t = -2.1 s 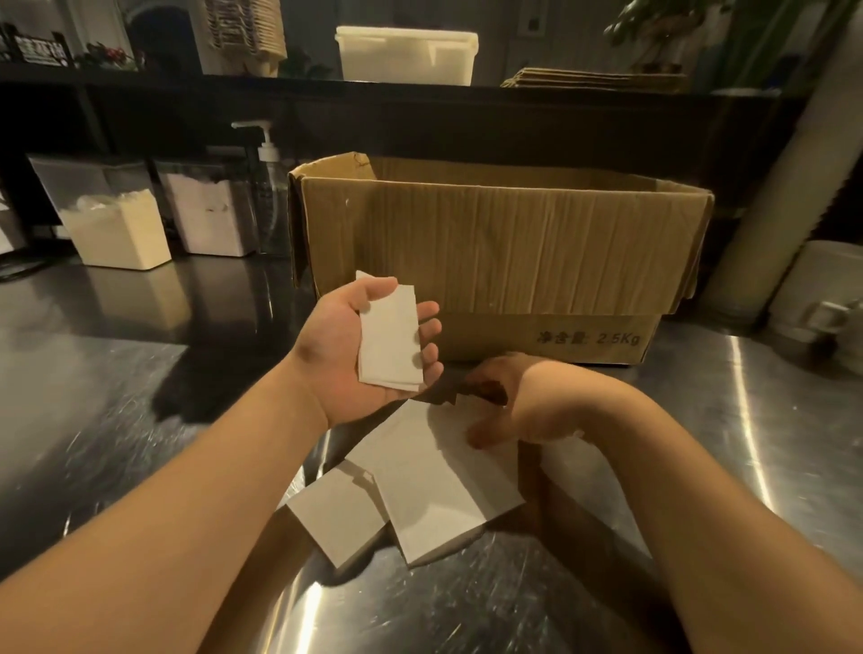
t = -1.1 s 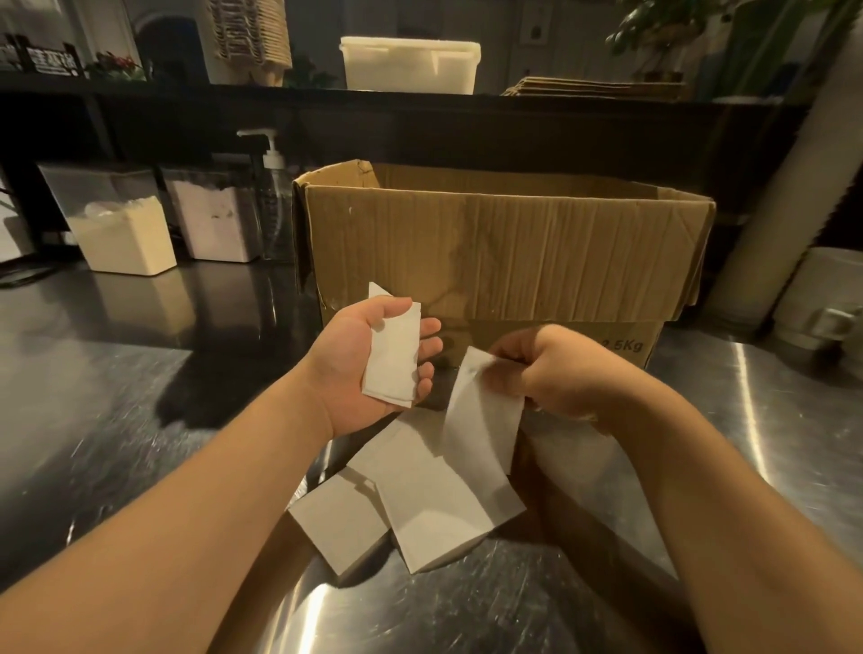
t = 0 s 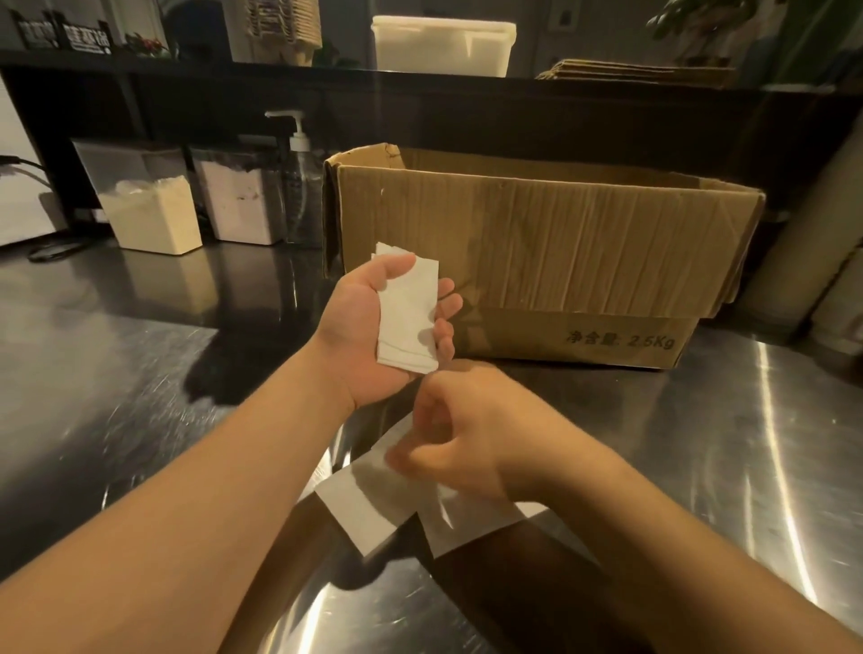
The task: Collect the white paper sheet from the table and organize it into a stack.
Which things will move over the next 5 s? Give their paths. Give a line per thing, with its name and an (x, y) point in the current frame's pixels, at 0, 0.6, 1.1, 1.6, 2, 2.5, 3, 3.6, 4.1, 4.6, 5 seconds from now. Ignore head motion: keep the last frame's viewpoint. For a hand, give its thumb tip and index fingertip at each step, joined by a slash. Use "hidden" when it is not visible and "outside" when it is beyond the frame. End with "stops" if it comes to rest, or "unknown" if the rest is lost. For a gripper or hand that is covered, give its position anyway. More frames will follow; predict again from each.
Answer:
stack of white paper sheets: (407, 310) (409, 315) (409, 316) (410, 317) (413, 318) (437, 340) (444, 356) (458, 360) (427, 345) (420, 340) (417, 339)
white paper sheet: hidden hidden (450, 426) (459, 428) (473, 375) (473, 357) (456, 367) hidden hidden hidden hidden
white paper sheet: (476, 446) (476, 446) (476, 446) (476, 446) (476, 446) (476, 446) (476, 446) (476, 446) (476, 446) (471, 425) (475, 410)
small pile of white paper sheets: (374, 494) (422, 502) stops
white paper sheet: (472, 512) (523, 506) (554, 501) stops
left hand: (419, 265)/(456, 285) (424, 272)/(457, 291) (422, 271)/(455, 290) (423, 273)/(453, 292) (425, 276)/(453, 290) (443, 263)/(506, 312) (470, 323)/(488, 322) (484, 339)/(506, 338) (452, 286)/(489, 322) (443, 285)/(475, 315) (439, 292)/(459, 308)
right hand: (390, 453)/(414, 431) (477, 501)/(428, 427) (449, 405)/(452, 408) (451, 388)/(449, 406) (469, 336)/(458, 354) (496, 295)/(489, 298) (488, 312)/(495, 303) (511, 298)/(497, 289) (481, 379)/(492, 380) (484, 396)/(485, 383) (506, 360)/(485, 357)

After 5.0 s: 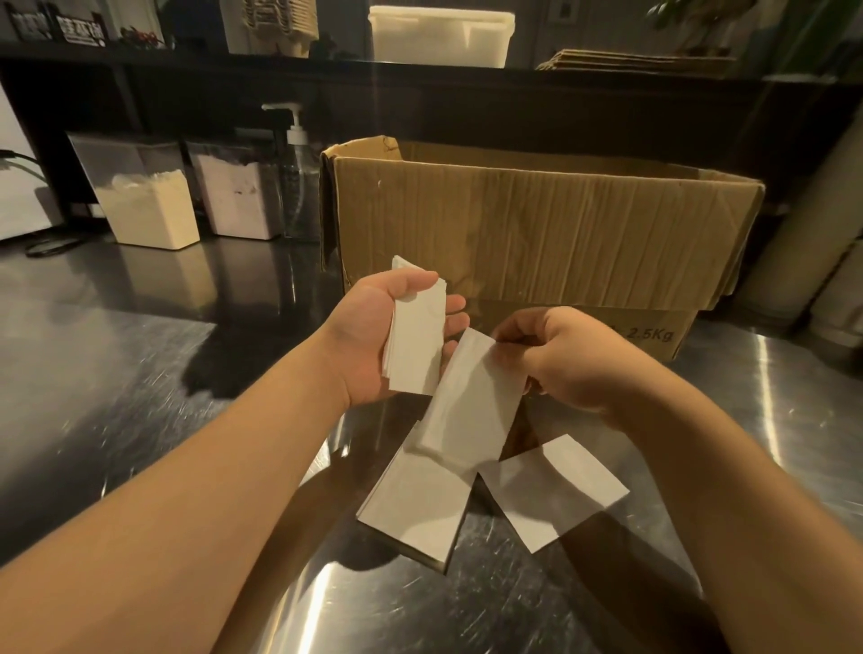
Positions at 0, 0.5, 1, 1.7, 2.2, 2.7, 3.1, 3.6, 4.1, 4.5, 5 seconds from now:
stack of white paper sheets: (415, 332) (435, 360) (447, 362) (438, 357) (445, 360) (466, 335) (447, 367) (448, 364) (438, 347) stops
white paper sheet: (473, 401) (456, 359) hidden hidden hidden hidden hidden hidden hidden hidden hidden
left hand: (437, 284)/(458, 300) (456, 280)/(493, 326) (477, 305)/(494, 334) (473, 345)/(490, 338) (479, 355)/(494, 346) (459, 279)/(494, 320) (473, 276)/(503, 320) (485, 356)/(500, 340) (451, 281)/(488, 311) (442, 283)/(477, 311) (436, 278)/(469, 305)
right hand: (505, 352)/(484, 349) (491, 308)/(483, 313) (490, 306)/(484, 289) (466, 319)/(469, 287) (486, 299)/(488, 285) (512, 289)/(507, 296) (474, 317)/(474, 312) (471, 312)/(468, 280) (418, 388)/(434, 334) (430, 382)/(429, 335) (426, 399)/(427, 358)

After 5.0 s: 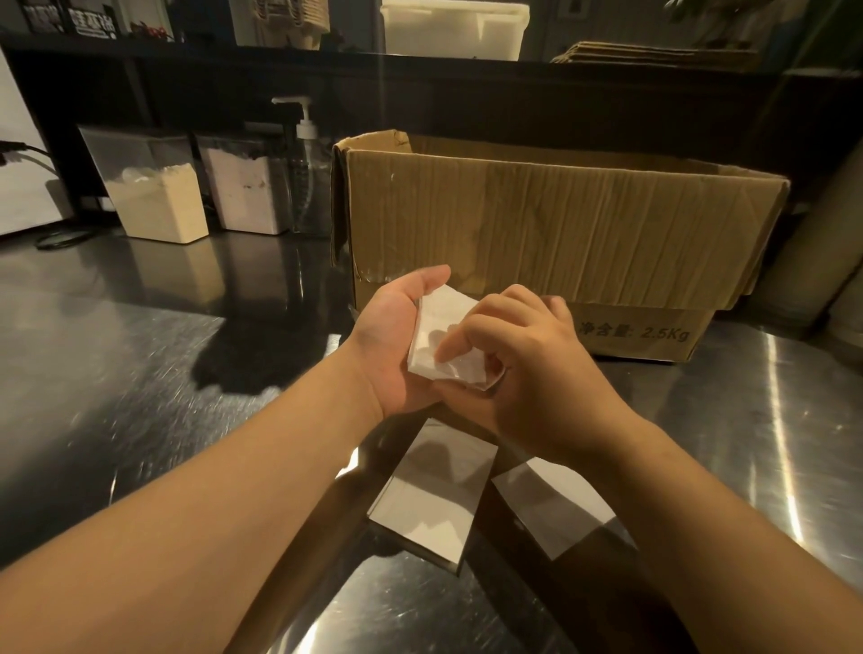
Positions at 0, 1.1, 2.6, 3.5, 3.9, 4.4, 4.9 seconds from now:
stack of white paper sheets: (450, 338) (429, 321) (461, 351) (454, 338) (460, 361) (472, 363) (508, 332)
white paper sheet: (557, 500) (557, 500) (557, 500) (499, 409) (486, 361) hidden hidden
left hand: (449, 274)/(482, 302) (447, 274)/(473, 296) (492, 306)/(510, 331) (484, 306)/(499, 325) (489, 301)/(514, 328) (504, 320)/(529, 340) (513, 349)/(505, 320)
right hand: (438, 397)/(440, 355) (432, 468)/(435, 436) (534, 314)/(540, 312) (499, 388)/(486, 382) (501, 328)/(502, 295) (490, 330)/(499, 247) (530, 333)/(525, 306)

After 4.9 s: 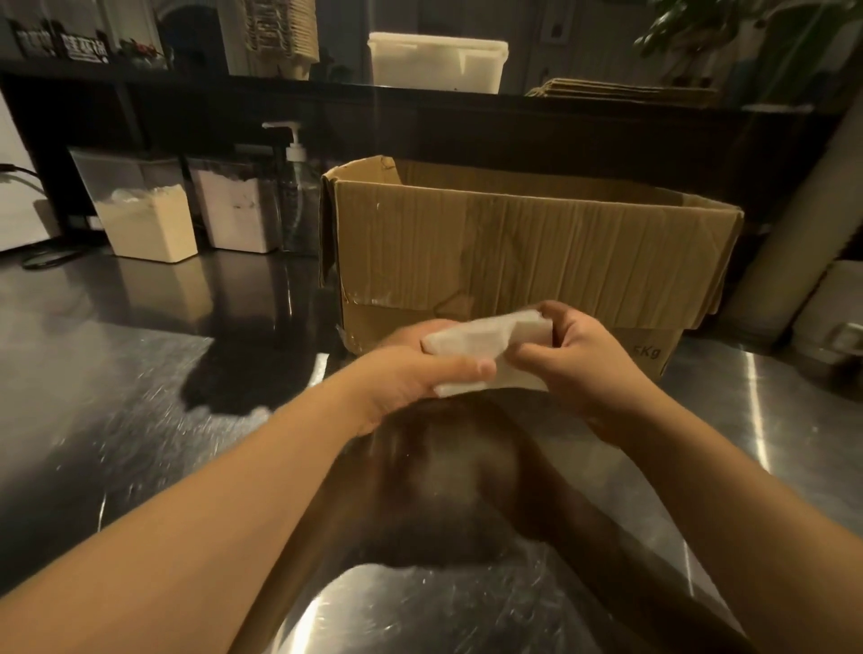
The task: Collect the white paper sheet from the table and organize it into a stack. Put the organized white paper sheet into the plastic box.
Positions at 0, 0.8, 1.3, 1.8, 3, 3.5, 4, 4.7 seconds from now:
stack of white paper sheets: (488, 352) (510, 393) (506, 392) (504, 388) (523, 335) (558, 114) outside outside
left hand: (492, 369)/(485, 340) (505, 405)/(499, 366) (501, 397)/(504, 373) (491, 390)/(495, 372) (504, 359)/(497, 345) (543, 151)/(533, 143) outside outside
right hand: (509, 353)/(504, 327) (511, 404)/(517, 363) (518, 406)/(517, 373) (521, 398)/(532, 361) (551, 332)/(541, 321) (574, 79)/(567, 79) outside outside

